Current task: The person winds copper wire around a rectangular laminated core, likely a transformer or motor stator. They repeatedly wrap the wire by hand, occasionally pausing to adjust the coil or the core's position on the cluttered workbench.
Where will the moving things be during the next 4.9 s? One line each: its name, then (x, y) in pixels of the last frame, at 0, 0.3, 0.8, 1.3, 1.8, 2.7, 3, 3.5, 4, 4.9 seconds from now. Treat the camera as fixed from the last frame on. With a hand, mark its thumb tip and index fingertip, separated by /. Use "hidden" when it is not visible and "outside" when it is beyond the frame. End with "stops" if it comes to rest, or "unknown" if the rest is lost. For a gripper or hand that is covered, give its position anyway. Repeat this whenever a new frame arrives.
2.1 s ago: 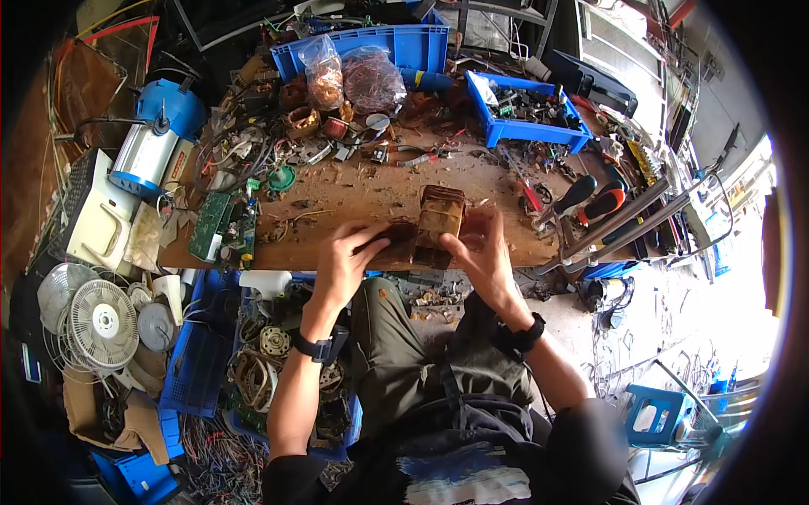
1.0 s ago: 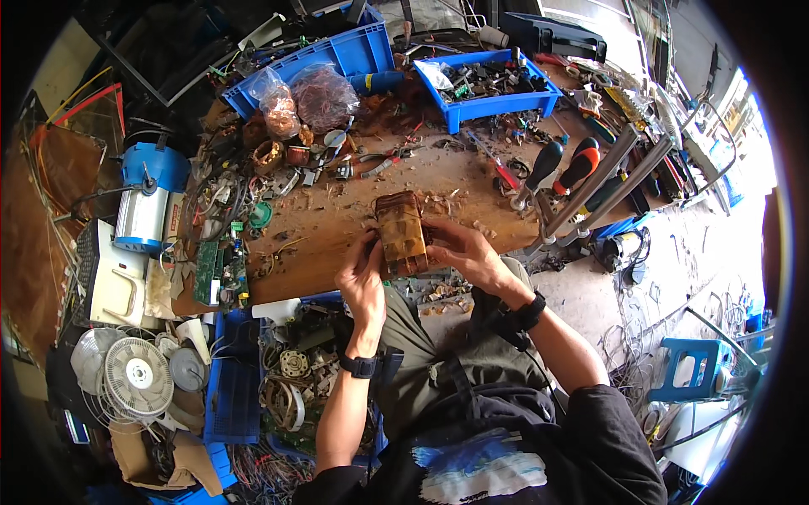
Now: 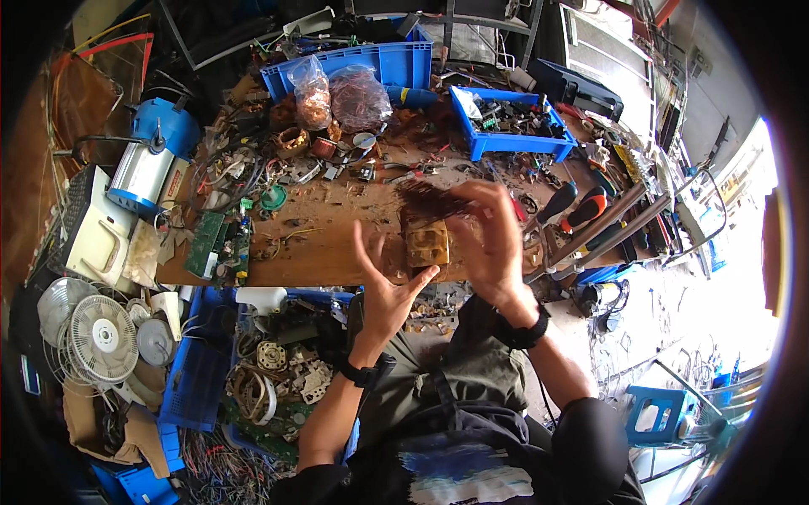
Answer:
copper-wound toroidal transformer core: (426, 241) (421, 260) (422, 235) (419, 242) (419, 241) (418, 243) (418, 238) (418, 230) (421, 237) (419, 237)
bundle of copper wire: (434, 199) (395, 231) (373, 256) (385, 255) (449, 242) (427, 187) (394, 223) (366, 245) (395, 259) (394, 249)
left hand: (436, 270)/(364, 223) (394, 266)/(360, 222) (357, 271)/(358, 248) (397, 262)/(383, 237) (400, 245)/(387, 216) (451, 265)/(382, 215) (425, 263)/(330, 228) (366, 266)/(360, 243) (393, 265)/(394, 241) (389, 254)/(387, 234)
right hand: (449, 218)/(459, 187) (413, 229)/(421, 209) (421, 261)/(448, 212) (452, 260)/(436, 231) (452, 246)/(454, 225) (438, 236)/(435, 208) (405, 234)/(408, 209) (406, 243)/(434, 200) (444, 225)/(435, 222) (442, 231)/(434, 226)

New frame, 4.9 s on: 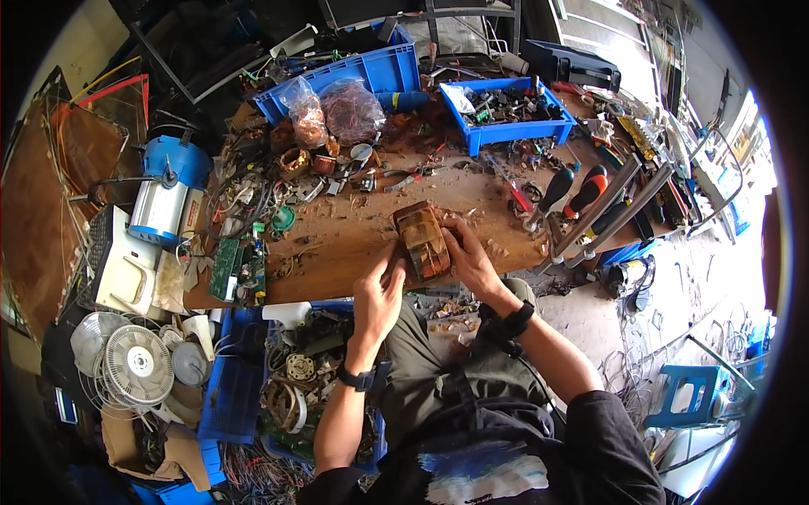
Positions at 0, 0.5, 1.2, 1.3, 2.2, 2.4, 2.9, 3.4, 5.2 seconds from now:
copper-wound toroidal transformer core: (422, 241) (420, 240) (422, 241) (424, 242) (424, 241) (424, 247) (420, 208) stops
bundle of copper wire: (398, 256) hidden hidden hidden (472, 208) (446, 208) (387, 266) (384, 270) (352, 270)
left hand: (394, 261)/(390, 242) (397, 272)/(401, 249) (420, 282)/(401, 257) (426, 288)/(404, 261) (439, 276)/(424, 257) (440, 280)/(418, 261) (432, 283)/(411, 260) (396, 272)/(387, 257) (372, 262)/(361, 243)
right hand: (443, 232)/(437, 228) (446, 238)/(435, 235) (447, 232)/(436, 233) (447, 234)/(434, 235) (463, 208)/(464, 198) (436, 210)/(433, 193) (413, 325)/(385, 312) (412, 317)/(381, 310) (394, 304)/(396, 262)

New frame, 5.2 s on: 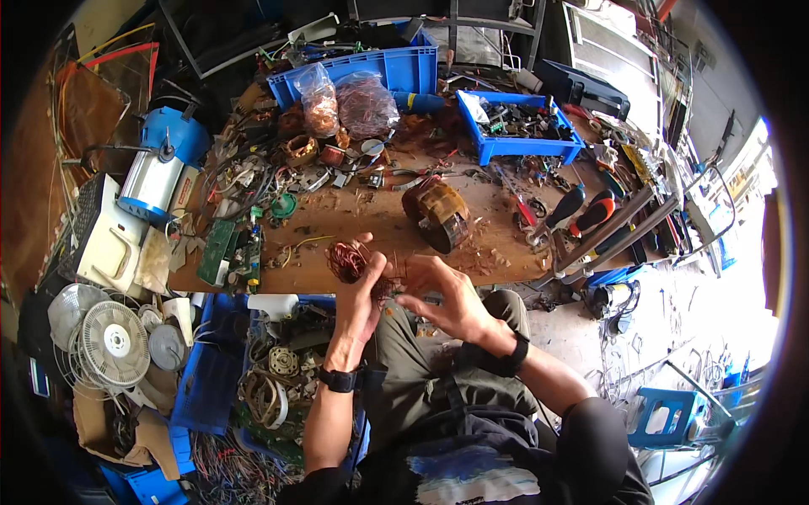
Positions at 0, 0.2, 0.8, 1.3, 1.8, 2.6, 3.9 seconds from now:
copper-wound toroidal transformer core: (436, 213) (436, 213) (436, 213) (436, 213) (436, 213) (459, 223) (454, 230)
bundle of copper wire: (356, 265) (366, 267) (362, 261) (351, 268) (340, 250) (403, 245) hidden
left hand: (379, 259)/(367, 238) (396, 260)/(384, 244) (380, 250)/(382, 257) (367, 247)/(378, 252) (357, 227)/(363, 250) (401, 260)/(397, 232) (469, 270)/(419, 207)
right hand: (400, 304)/(405, 261) (400, 282)/(401, 271) (400, 246)/(397, 229) (387, 283)/(392, 272) (435, 261)/(445, 221) (426, 260)/(469, 221) (463, 219)/(465, 220)

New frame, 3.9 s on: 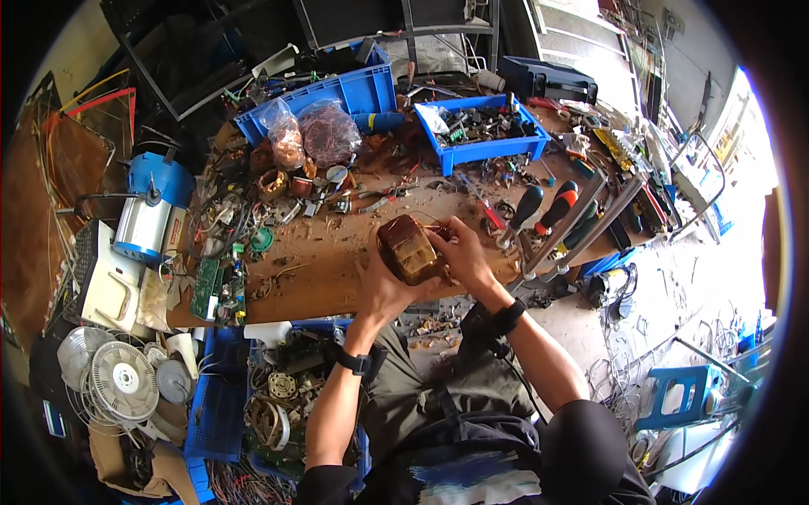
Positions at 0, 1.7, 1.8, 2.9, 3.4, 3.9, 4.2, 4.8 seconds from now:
copper-wound toroidal transformer core: (408, 249) (389, 242) (389, 241) (387, 250) (389, 243) (391, 244) (383, 244) (374, 270)
bundle of copper wire: hidden (340, 266) (344, 268) (417, 251) (429, 234) (450, 131) (479, 107) (361, 234)
left hand: (438, 283)/(381, 229) (340, 276)/(334, 257) (342, 278)/(336, 259) (369, 262)/(372, 253) (366, 266)/(355, 247) (401, 263)/(362, 229) (406, 258)/(345, 214) (257, 221)/(293, 183)
right hand: (426, 234)/(431, 234) (383, 268)/(380, 216) (388, 263)/(392, 214) (434, 237)/(408, 233) (437, 219)/(439, 214) (494, 147)/(518, 117) (565, 122)/(539, 87) (383, 247)/(385, 235)

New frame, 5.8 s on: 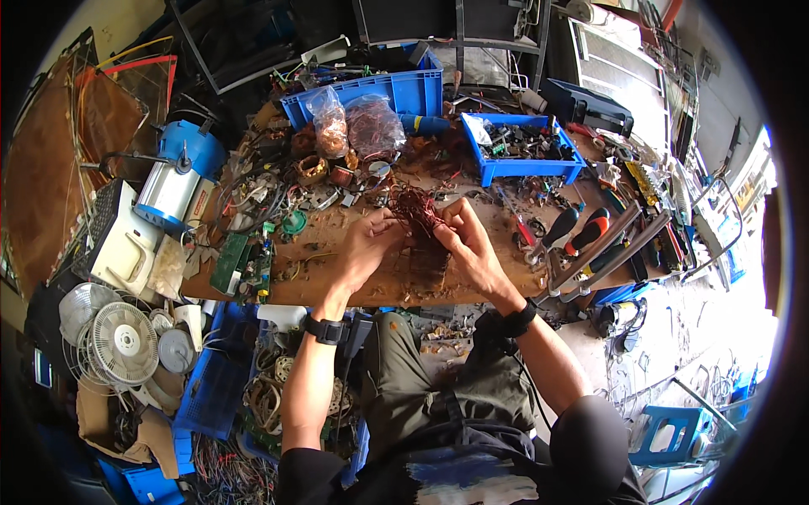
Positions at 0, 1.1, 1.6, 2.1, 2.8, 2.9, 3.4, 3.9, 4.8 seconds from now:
bundle of copper wire: (417, 216) (410, 255) (397, 278) (402, 248) (397, 252) (397, 255) (394, 247) (383, 267) (403, 267)
left hand: (403, 226)/(407, 221) (415, 283)/(420, 216) (389, 288)/(388, 250) (411, 263)/(390, 232) (405, 275)/(404, 246) (408, 272)/(405, 246) (359, 237)/(373, 234) (366, 255)/(365, 269) (394, 248)/(385, 263)
right hand: (437, 228)/(447, 226) (423, 266)/(437, 235) (410, 285)/(405, 232) (408, 242)/(413, 228) (410, 246)/(406, 230) (409, 248)/(406, 233) (415, 239)/(407, 215) (431, 261)/(457, 227) (462, 241)/(453, 234)

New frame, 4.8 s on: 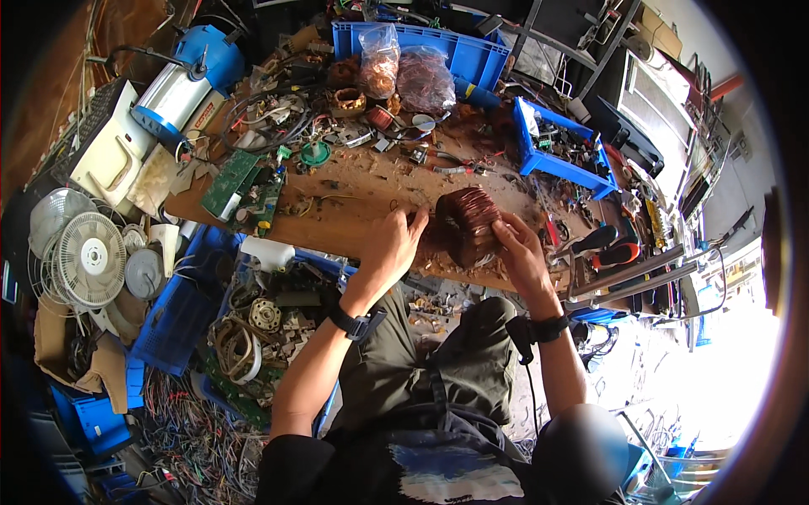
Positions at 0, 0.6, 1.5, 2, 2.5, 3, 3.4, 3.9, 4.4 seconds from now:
copper-wound toroidal transformer core: (468, 225) (467, 222) (472, 233) (461, 192) stops
bundle of copper wire: (431, 232) (441, 227) (410, 255) (486, 285) (518, 257) stops
left hand: (428, 210)/(408, 223) (425, 205)/(423, 219) (366, 238)/(372, 250) (488, 299)/(477, 272) (530, 279)/(538, 244) (437, 197)/(426, 167) (454, 210)/(444, 185) (439, 212)/(436, 204) (450, 207)/(446, 205)
right hand: (499, 223)/(488, 212) (483, 223)/(477, 218) (480, 222)/(464, 221) (476, 184)/(481, 177) (474, 224)/(492, 162) (474, 225)/(486, 161) (476, 228)/(491, 166) (476, 221)/(485, 175) (495, 198)/(477, 189)

